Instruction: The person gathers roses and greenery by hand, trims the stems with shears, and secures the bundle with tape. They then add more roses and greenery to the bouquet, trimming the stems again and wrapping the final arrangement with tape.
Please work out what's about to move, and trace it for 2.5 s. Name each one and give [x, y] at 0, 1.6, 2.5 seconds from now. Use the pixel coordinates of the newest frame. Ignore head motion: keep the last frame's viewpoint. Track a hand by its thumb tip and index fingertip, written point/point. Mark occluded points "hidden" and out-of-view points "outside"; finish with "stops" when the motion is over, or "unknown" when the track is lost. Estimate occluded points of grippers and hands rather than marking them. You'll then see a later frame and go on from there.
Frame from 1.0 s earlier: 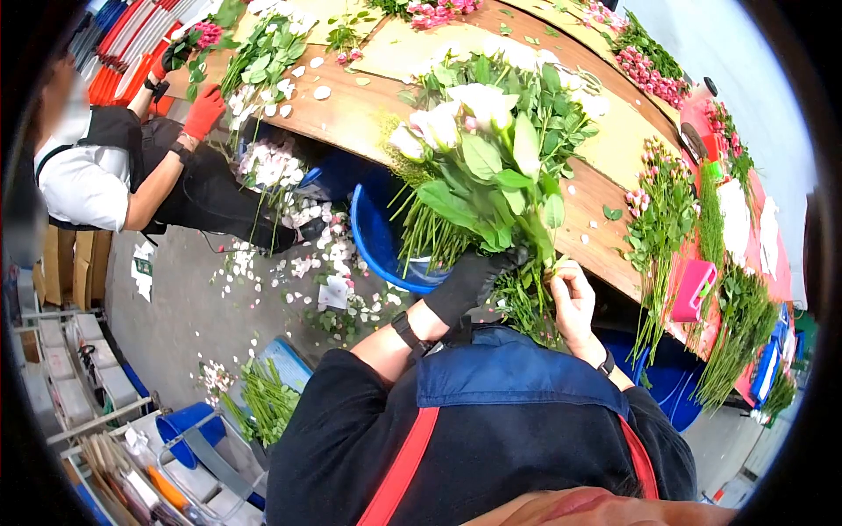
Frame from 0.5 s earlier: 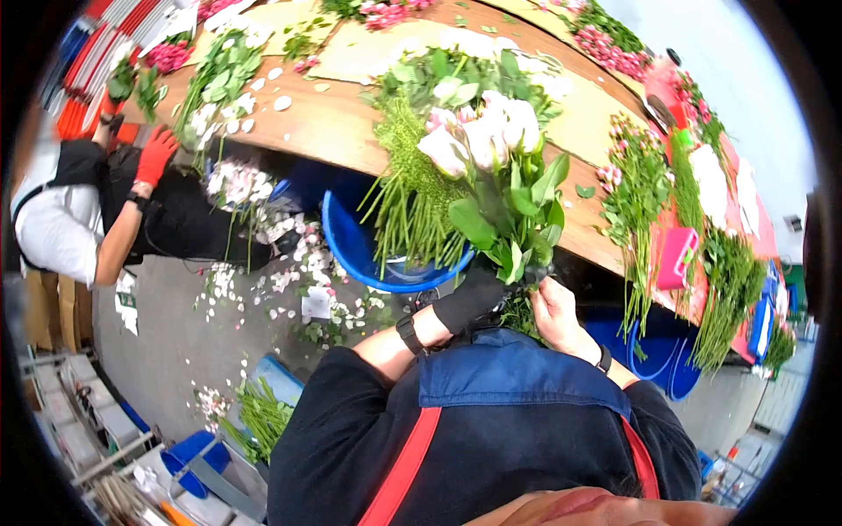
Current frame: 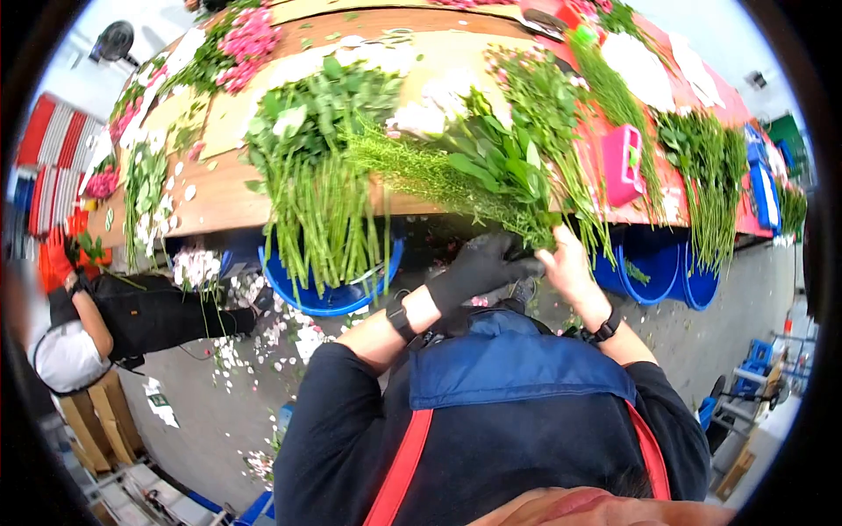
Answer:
bouquet of pale roses and greenery: [497, 184] [613, 188] [648, 213]
left hand: [534, 270]/[530, 254] [641, 198]/[633, 185] [661, 229]/[648, 224]
right hand: [539, 251]/[544, 228] [643, 204]/[637, 211] [650, 231]/[645, 230]

